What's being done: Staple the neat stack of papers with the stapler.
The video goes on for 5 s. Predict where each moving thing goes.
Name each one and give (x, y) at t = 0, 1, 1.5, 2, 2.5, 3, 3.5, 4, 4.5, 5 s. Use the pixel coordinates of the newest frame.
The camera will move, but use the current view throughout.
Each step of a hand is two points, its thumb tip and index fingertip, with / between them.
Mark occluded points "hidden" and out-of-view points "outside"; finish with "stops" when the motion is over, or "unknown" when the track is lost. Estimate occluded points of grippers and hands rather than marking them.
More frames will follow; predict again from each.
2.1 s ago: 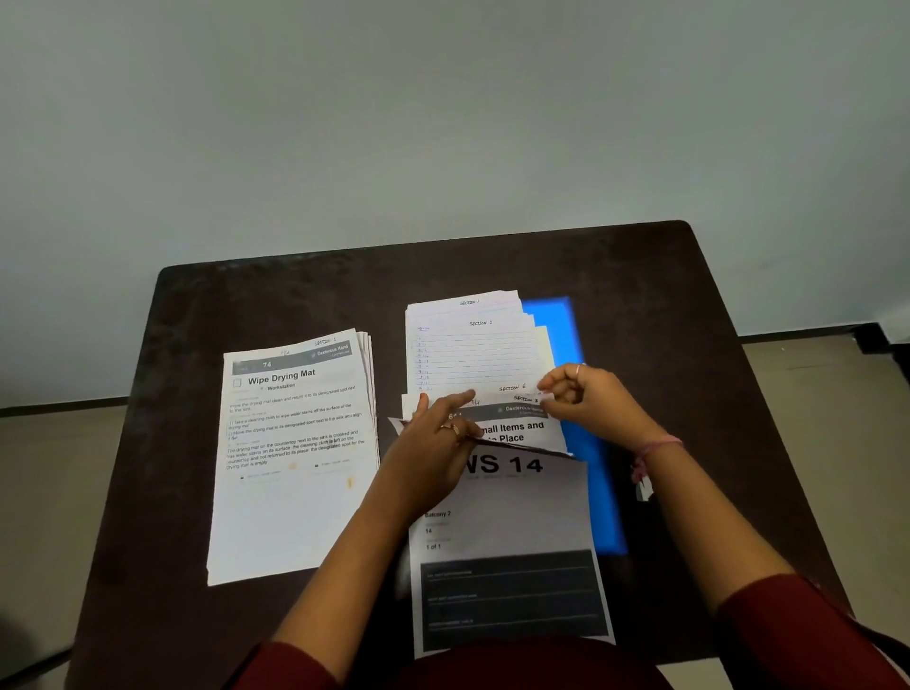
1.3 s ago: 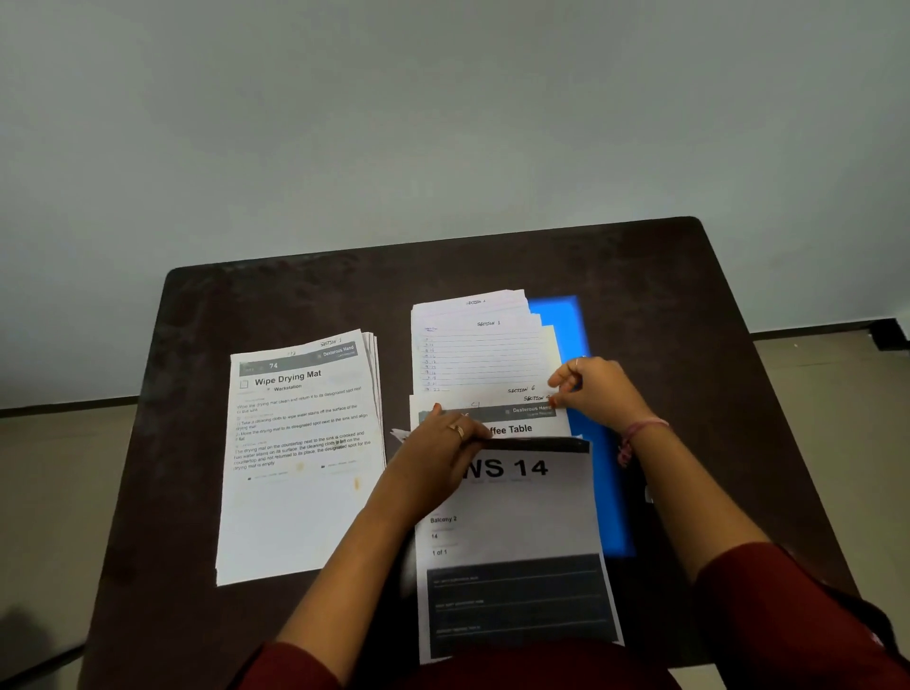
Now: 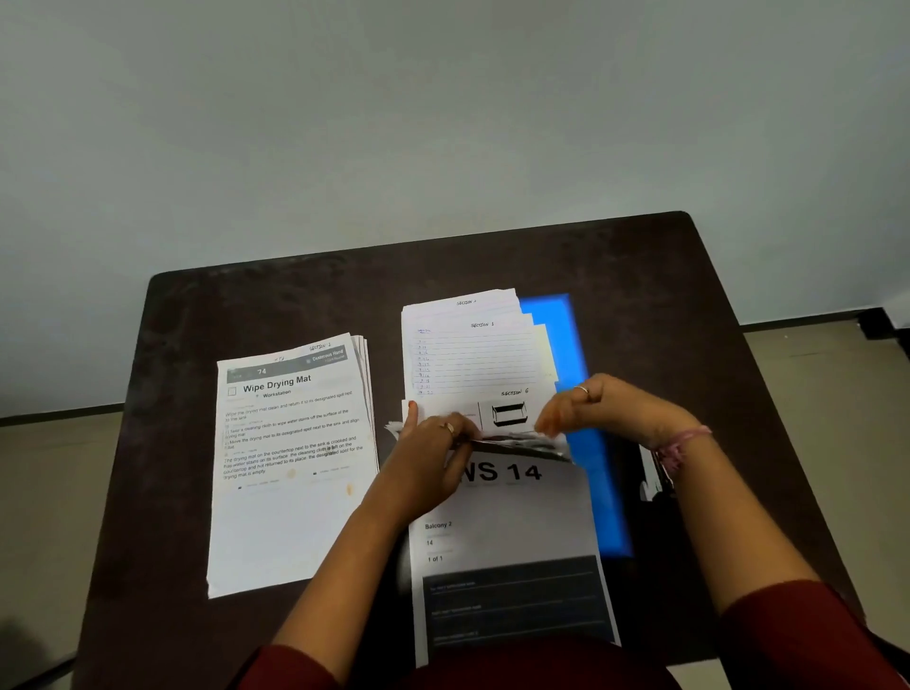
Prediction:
printed paper stack with WS 14 cover: (508, 532) (505, 533) (499, 512) (501, 496) (468, 447) (455, 430) (446, 419) (445, 406) (447, 401) (485, 483)
left hand: (465, 440)/(477, 433) (465, 424)/(478, 421) (480, 398)/(488, 382) (411, 433)/(436, 439) (404, 425)/(392, 399) (390, 424)/(367, 393) (386, 428)/(358, 401) (402, 425)/(374, 399) (397, 390)/(385, 358) (435, 499)/(444, 455)
right hand: (550, 419)/(541, 428) (551, 457)/(546, 444) (540, 468)/(542, 452) (557, 460)/(558, 438) (537, 402)/(542, 383) (539, 394)/(557, 366) (528, 404)/(544, 355) (523, 379)/(545, 340) (549, 314)/(536, 278) (541, 346)/(534, 316)

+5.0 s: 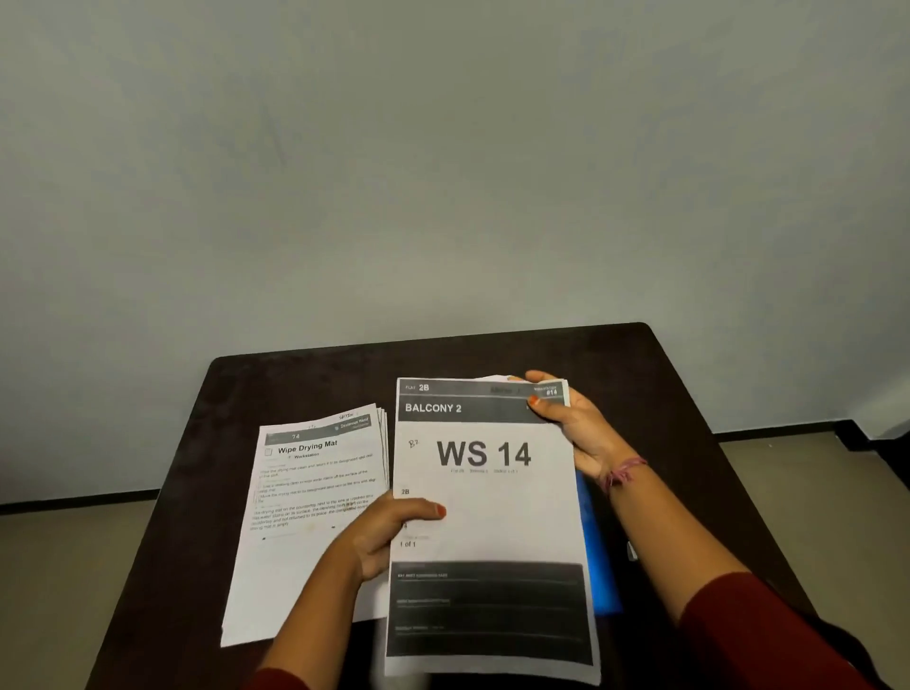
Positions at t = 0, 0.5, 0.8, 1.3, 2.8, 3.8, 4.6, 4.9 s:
printed paper stack with WS 14 cover: (488, 512) (496, 562) (504, 566) (511, 570) stops
small silver and white stapler: (631, 551) (631, 551) (631, 551) (631, 551) (616, 500) (459, 458) (450, 464) (448, 464)
left hand: (447, 520)/(453, 493) (435, 453)/(453, 444) (428, 439)/(446, 458) (444, 471)/(451, 470) (432, 497)/(441, 499) (430, 502)/(435, 496) (430, 495)/(440, 498) (446, 489)/(448, 495)
right hand: (529, 400)/(524, 378) (521, 448)/(516, 429) (525, 451)/(516, 437) (532, 457)/(526, 446) (609, 492)/(605, 494) (458, 465)/(456, 447) (444, 464)/(446, 459) (442, 463)/(445, 456)

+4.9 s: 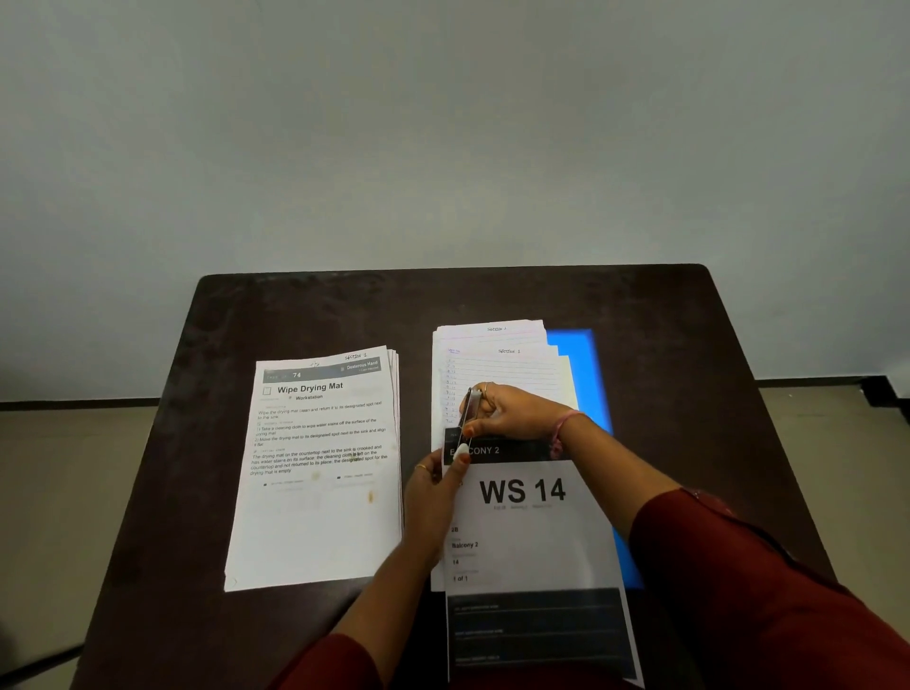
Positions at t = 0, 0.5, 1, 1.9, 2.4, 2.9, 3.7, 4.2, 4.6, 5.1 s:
printed paper stack with WS 14 cover: (529, 545) (528, 543) (527, 539) (524, 536) (502, 525) (433, 486) (322, 461) (328, 458) stops
small silver and white stapler: (468, 424) (469, 423) (588, 402) (673, 472) stops
left hand: (464, 452)/(465, 456) (466, 461)/(465, 458) (451, 464)/(459, 465) (443, 463)/(453, 464) (423, 446)/(435, 443) (340, 423)/(351, 418) (230, 496)/(232, 485) (238, 487)/(236, 478) (239, 487)/(233, 473) (253, 453)/(233, 439)
right hand: (461, 424)/(464, 415) (462, 427)/(466, 410) (576, 409)/(596, 395) (661, 488)/(667, 479) (564, 479)/(586, 452) (511, 507)/(505, 498) (379, 475)/(389, 455) (401, 466)/(404, 441) (395, 470)/(399, 442) (484, 456)/(486, 438)

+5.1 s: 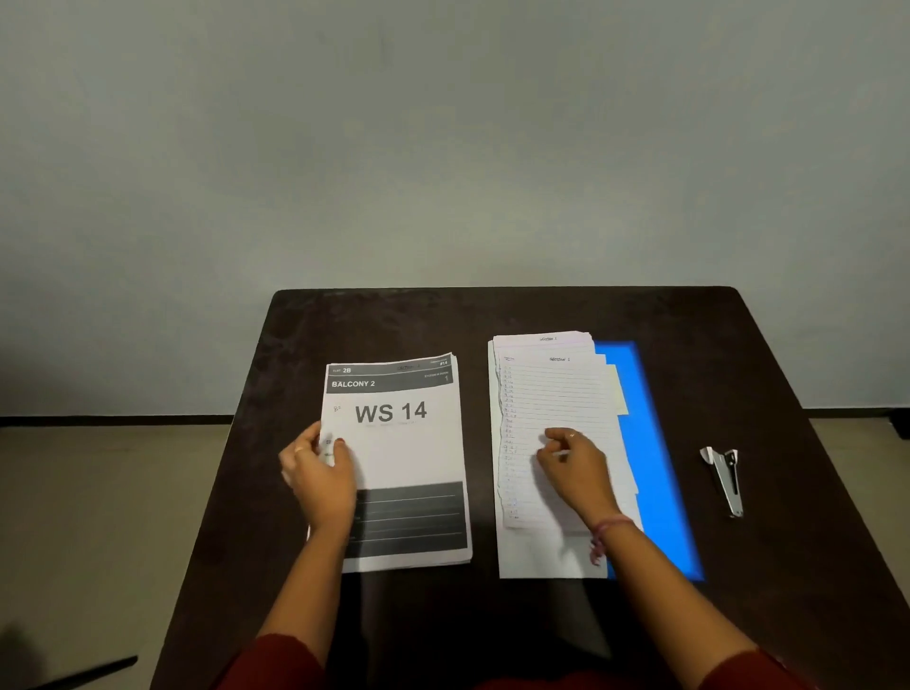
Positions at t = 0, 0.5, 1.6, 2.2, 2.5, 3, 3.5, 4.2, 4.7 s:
stack of lined handwritten sheets: (560, 424) (560, 424) (567, 437) (566, 436) (566, 436) (572, 442) (588, 456) (604, 503) (589, 528)
left hand: (339, 438)/(320, 426) (535, 476)/(506, 431) (548, 484)/(513, 441) (549, 483)/(513, 440) (548, 484)/(512, 441) (553, 463)/(498, 437) (529, 446)/(523, 437) (548, 477)/(546, 480) (536, 508)/(511, 496)
right hand: (547, 449)/(547, 434) (620, 457)/(633, 436) (600, 373)/(604, 371) (596, 386)/(597, 378) (606, 398)/(606, 391) (608, 443)/(611, 406) (631, 459)/(625, 431) (648, 495)/(647, 467) (646, 516)/(653, 479)

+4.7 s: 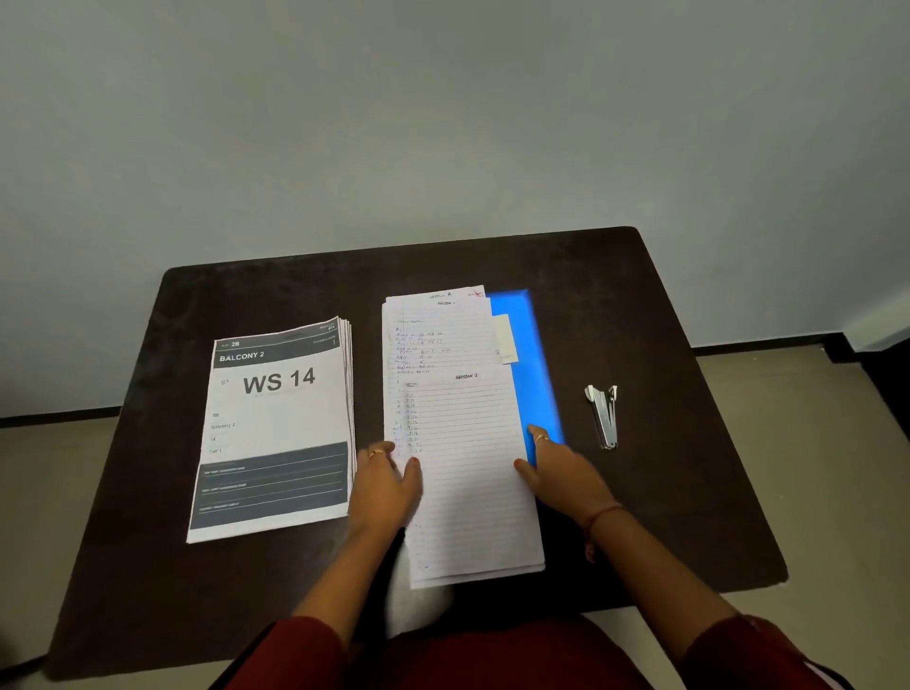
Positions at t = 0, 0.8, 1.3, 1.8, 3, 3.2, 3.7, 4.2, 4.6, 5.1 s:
stack of lined handwritten sheets: (465, 471) (468, 473) (469, 476) (468, 470) (474, 487) (475, 490) (473, 487) stops
left hand: (412, 457)/(393, 449) (398, 407)/(400, 398) (404, 410)/(398, 396) (417, 427)/(429, 422) (414, 432)/(424, 432) (412, 434)/(425, 415) (406, 468)/(417, 456) (411, 437)/(412, 425) (411, 459)/(416, 442) (415, 420)/(387, 397)
right hand: (518, 455)/(532, 420) (503, 380)/(501, 368) (505, 381)/(501, 376) (509, 398)/(501, 403) (502, 384)/(498, 375) (499, 390)/(496, 376) (506, 421)/(495, 415) (485, 391)/(481, 370) (493, 406)/(483, 401) (517, 411)/(502, 428)

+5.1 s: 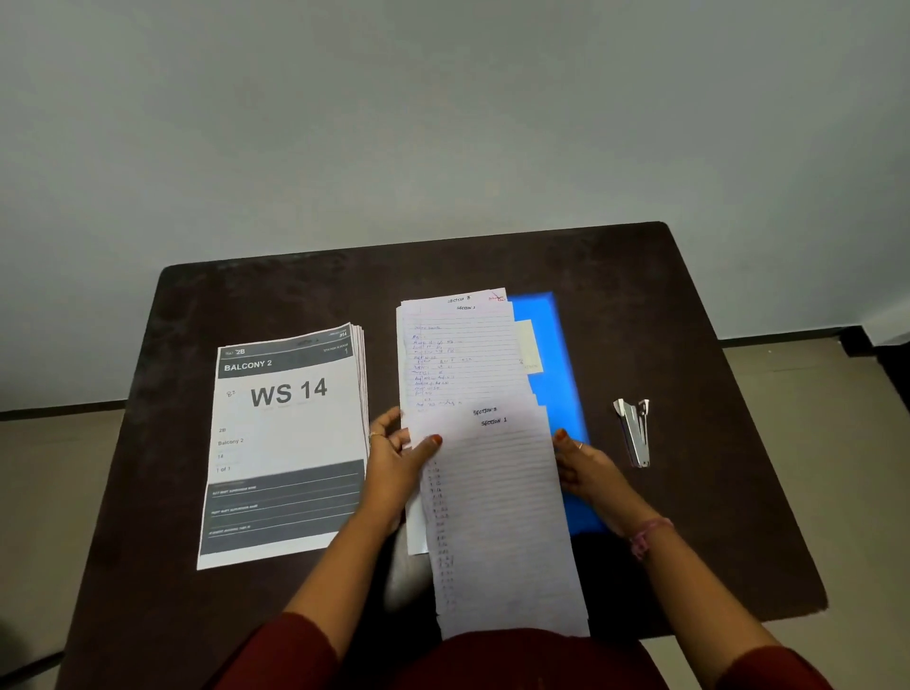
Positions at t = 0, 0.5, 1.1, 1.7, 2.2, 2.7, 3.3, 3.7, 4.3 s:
stack of lined handwritten sheets: (498, 515) (503, 521) (506, 410) (502, 385) (510, 357) (518, 433) (514, 492) stops
small silver and white stapler: (636, 431) (636, 431) (636, 431) (636, 431) (636, 431) (636, 431) (636, 431) (634, 420) (594, 404)
left hand: (438, 441)/(407, 415) (451, 448)/(445, 432) (461, 407)/(445, 386) (453, 396)/(423, 366) (453, 367)/(445, 349) (464, 421)/(473, 402) (451, 432)/(457, 426) (446, 433)/(451, 426) (441, 437)/(447, 424)
right hand: (549, 434)/(531, 451) (526, 462)/(522, 434) (554, 387)/(558, 356) (544, 377)/(559, 341) (571, 344)/(571, 323) (554, 388)/(558, 359) (550, 459)/(550, 436) (623, 432)/(657, 412) (589, 406)/(584, 404)

